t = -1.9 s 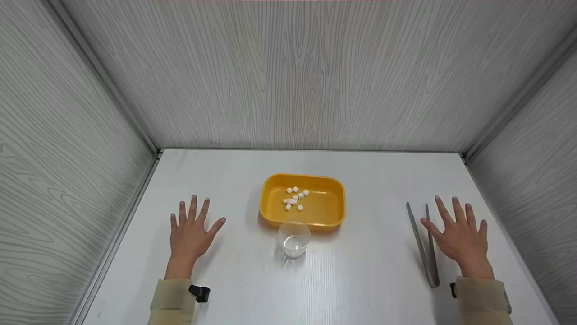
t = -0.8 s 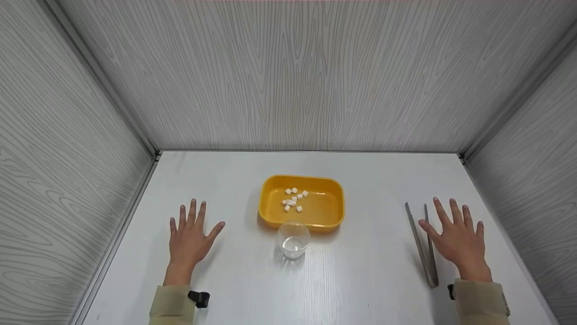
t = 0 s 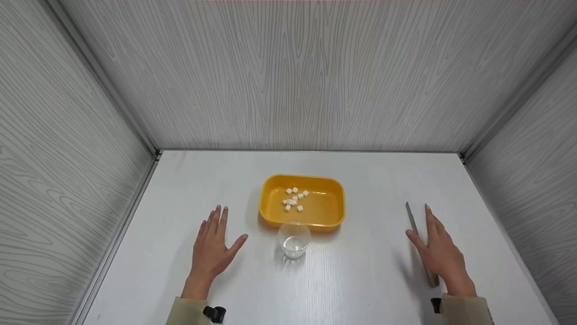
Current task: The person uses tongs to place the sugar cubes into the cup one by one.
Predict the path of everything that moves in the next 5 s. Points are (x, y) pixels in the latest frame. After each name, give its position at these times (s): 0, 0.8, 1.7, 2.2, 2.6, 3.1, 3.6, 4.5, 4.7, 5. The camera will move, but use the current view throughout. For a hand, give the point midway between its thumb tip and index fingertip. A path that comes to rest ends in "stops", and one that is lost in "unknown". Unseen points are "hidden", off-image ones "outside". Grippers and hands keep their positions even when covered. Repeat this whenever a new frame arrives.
metal tongs: (418, 242) (418, 242) (424, 245) (424, 244) (424, 244) (427, 245) (430, 245) (425, 231) (420, 225) (409, 223)
left hand: (233, 218) (273, 231) (287, 231) (294, 230) stops
right hand: (414, 215) (414, 231) (425, 244) (422, 244) (422, 243) (428, 250) (431, 250) (427, 234) (420, 228) (408, 224)

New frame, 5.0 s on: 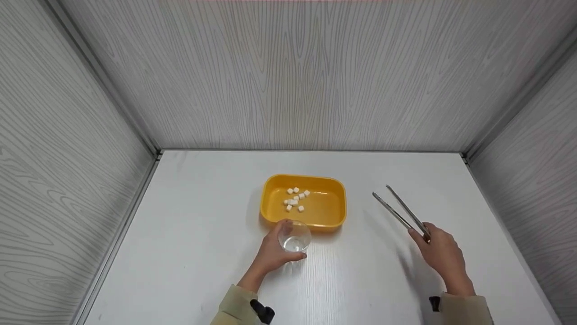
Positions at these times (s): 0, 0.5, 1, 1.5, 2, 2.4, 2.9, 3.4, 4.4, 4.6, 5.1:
metal tongs: (412, 223) (387, 216) (369, 214) (356, 213) (342, 215) (339, 215) (335, 214) (333, 214) (333, 213) (334, 212) (337, 220)
right hand: (410, 224) (386, 221) (370, 223) (358, 221) (346, 219) (340, 216) (338, 216) (335, 216) (334, 215) (336, 215) (344, 228)

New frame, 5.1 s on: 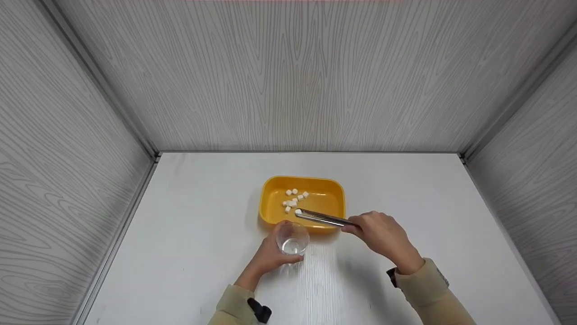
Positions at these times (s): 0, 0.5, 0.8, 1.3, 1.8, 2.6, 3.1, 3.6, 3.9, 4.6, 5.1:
metal tongs: (336, 221) (334, 232) (336, 229) (340, 220) (339, 217) (327, 213) (323, 211) (322, 211) (322, 211) (322, 212) (327, 213)
white sugar cube: (298, 212) (294, 232) (288, 248) stops
right hand: (343, 229) (342, 239) (343, 236) (348, 229) (342, 223) (328, 216) (325, 214) (323, 213) (324, 213) (324, 213) (328, 215)

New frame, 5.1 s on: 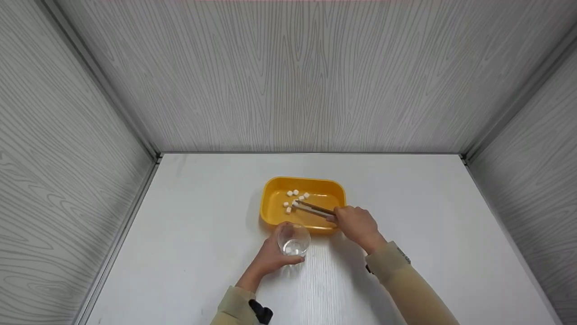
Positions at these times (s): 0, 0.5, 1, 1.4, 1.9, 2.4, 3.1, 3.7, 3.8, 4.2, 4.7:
metal tongs: (328, 214) (334, 214) (338, 213) (341, 215) (338, 228) (338, 240) (352, 219) (342, 220) (341, 220) (334, 221) (331, 221)
white sugar cube: (295, 203) (300, 201) (303, 199) (303, 200) (298, 215) (294, 236) (292, 242) stops
right hand: (329, 216) (335, 217) (344, 220) (348, 224) (349, 237) (347, 247) (356, 225) (345, 227) (343, 226) (335, 224) (329, 220)

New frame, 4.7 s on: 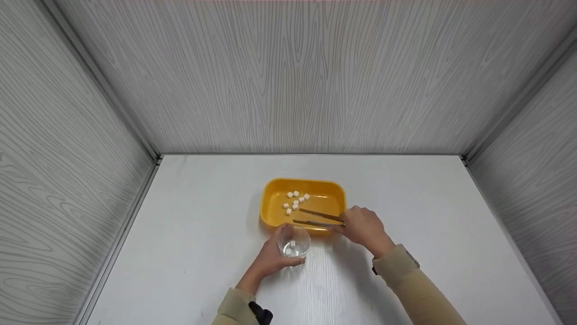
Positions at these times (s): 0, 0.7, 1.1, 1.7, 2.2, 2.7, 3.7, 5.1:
metal tongs: (332, 222) (324, 217) (323, 217) (322, 217) (322, 216) (324, 215) (333, 213) (342, 234)
white sugar cube: (288, 211) (288, 211) (288, 211) (289, 211) (289, 211) (290, 208) (295, 202) (298, 245)
right hand: (330, 221) (324, 218) (323, 218) (323, 220) (322, 220) (323, 219) (337, 220) (351, 242)

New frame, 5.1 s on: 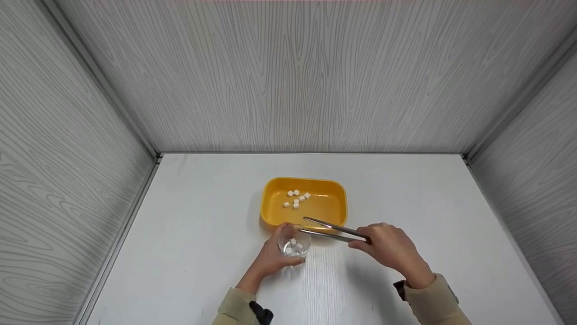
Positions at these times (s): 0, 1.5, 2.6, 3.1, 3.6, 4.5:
metal tongs: (343, 234) (337, 220) (323, 217) stops
right hand: (351, 242) (337, 224) (323, 219) stops

